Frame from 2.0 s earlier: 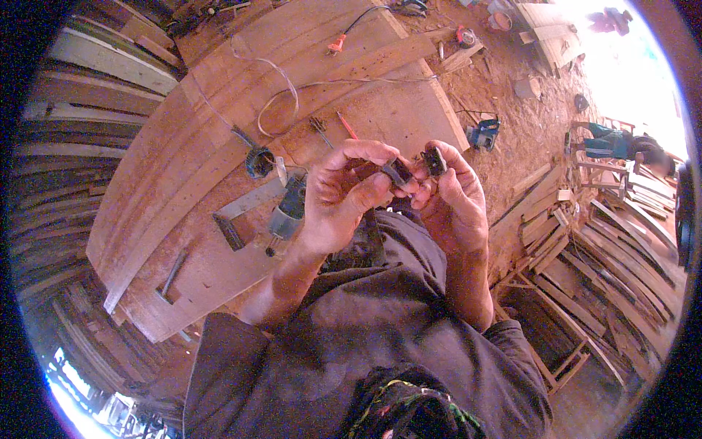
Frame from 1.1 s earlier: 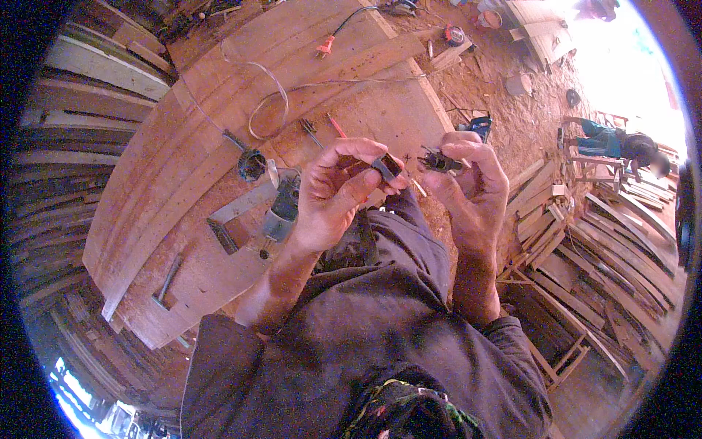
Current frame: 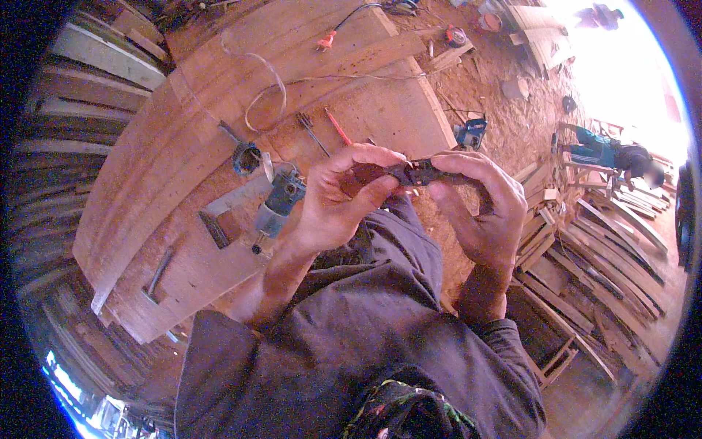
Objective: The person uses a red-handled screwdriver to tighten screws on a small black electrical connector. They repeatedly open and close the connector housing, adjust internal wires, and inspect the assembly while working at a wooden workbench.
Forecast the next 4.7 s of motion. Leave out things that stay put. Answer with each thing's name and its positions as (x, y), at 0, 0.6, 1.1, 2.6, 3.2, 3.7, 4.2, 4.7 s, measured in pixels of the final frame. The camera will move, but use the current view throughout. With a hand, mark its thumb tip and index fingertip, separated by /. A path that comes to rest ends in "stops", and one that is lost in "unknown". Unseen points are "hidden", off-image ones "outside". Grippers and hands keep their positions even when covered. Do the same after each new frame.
small black switch housing: (401, 175) (400, 176) (402, 175) (408, 175) (408, 175) (406, 178) (411, 184) (413, 187)
black switch top with toggle lever: (428, 171) (431, 171) (431, 171) (430, 175) (430, 176) (428, 177) (431, 182) (431, 186)
left hand: (390, 184)/(397, 160) (389, 185)/(398, 162) (392, 186)/(399, 162) (399, 188)/(403, 162) (400, 189)/(404, 164) (399, 190)/(401, 167) (403, 196)/(403, 172) (401, 192)/(406, 175)
right hand: (434, 183)/(440, 159) (434, 186)/(446, 152) (438, 179)/(443, 159) (440, 186)/(443, 164) (436, 185)/(442, 167) (434, 189)/(438, 171) (436, 194)/(442, 175) (435, 197)/(437, 177)

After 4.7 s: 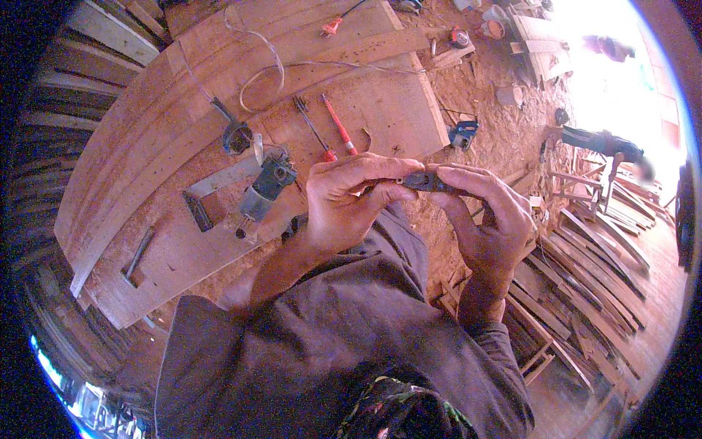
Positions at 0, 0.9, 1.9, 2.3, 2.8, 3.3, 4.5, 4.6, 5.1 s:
small black switch housing: (416, 181) (440, 185) (449, 83) (474, 71) (511, 96) (540, 138) (529, 208) (529, 209) (518, 131)
black switch top with toggle lever: (437, 181) (462, 170) (472, 47) (496, 36) (530, 56) (559, 107) (553, 176) (553, 177) (537, 97)
left hand: (402, 185)/(411, 167) (431, 200)/(432, 170) (431, 112)/(430, 33) (437, 86)/(482, 60) (481, 119)/(518, 87) (536, 192)/(542, 77) (514, 213)/(555, 180) (513, 214)/(551, 182) (492, 143)/(499, 69)
right hand: (439, 193)/(444, 172) (456, 181)/(467, 152) (480, 131)/(502, 70) (502, 148)/(533, 74) (511, 166)/(576, 102) (530, 171)/(558, 120) (527, 208)/(557, 206) (516, 214)/(558, 209) (499, 176)/(571, 125)

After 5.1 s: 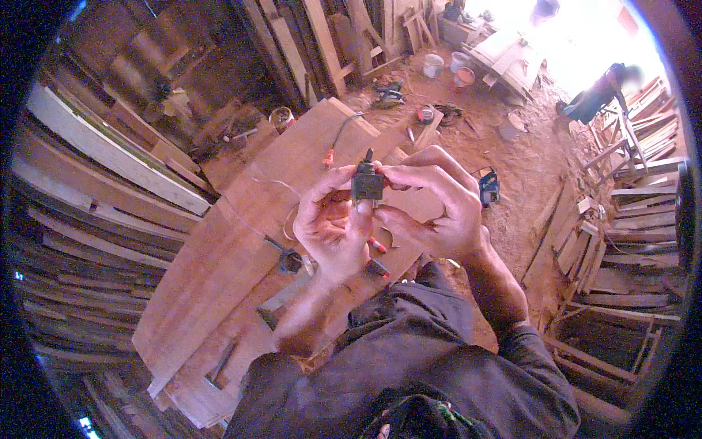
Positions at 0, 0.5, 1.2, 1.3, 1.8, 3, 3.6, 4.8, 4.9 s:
small black switch housing: (367, 189) (367, 189) (376, 195) (377, 197) (369, 203) (383, 217) (374, 221) (374, 232) (375, 233)
black switch top with toggle lever: (367, 167) (359, 171) (370, 177) (372, 179) (349, 195) (376, 208) (390, 225) (385, 231) (386, 232)
left hand: (365, 201)/(342, 171) (344, 200)/(342, 173) (356, 197)/(364, 194) (357, 203)/(363, 199) (352, 213)/(345, 190) (379, 233)/(369, 218) (375, 227)/(377, 207) (376, 236)/(381, 219) (372, 238)/(378, 221)
right hand: (376, 214)/(385, 165) (380, 202)/(380, 171) (376, 209)/(384, 176) (378, 212)/(387, 179) (370, 216)/(380, 186) (392, 233)/(381, 197) (394, 226)/(391, 210) (381, 247)/(384, 219) (380, 248)/(384, 219)

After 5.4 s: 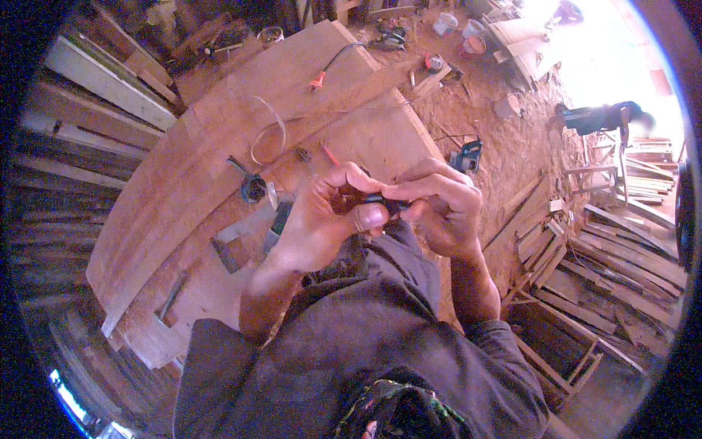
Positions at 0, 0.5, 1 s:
small black switch housing: (375, 201) (372, 203) (361, 214)
black switch top with toggle lever: (396, 205) (393, 205) (383, 219)
left hand: (381, 211)/(377, 194) (381, 217)/(376, 195) (368, 225)/(364, 205)
right hand: (393, 207)/(389, 190) (388, 218)/(395, 188) (384, 229)/(387, 206)

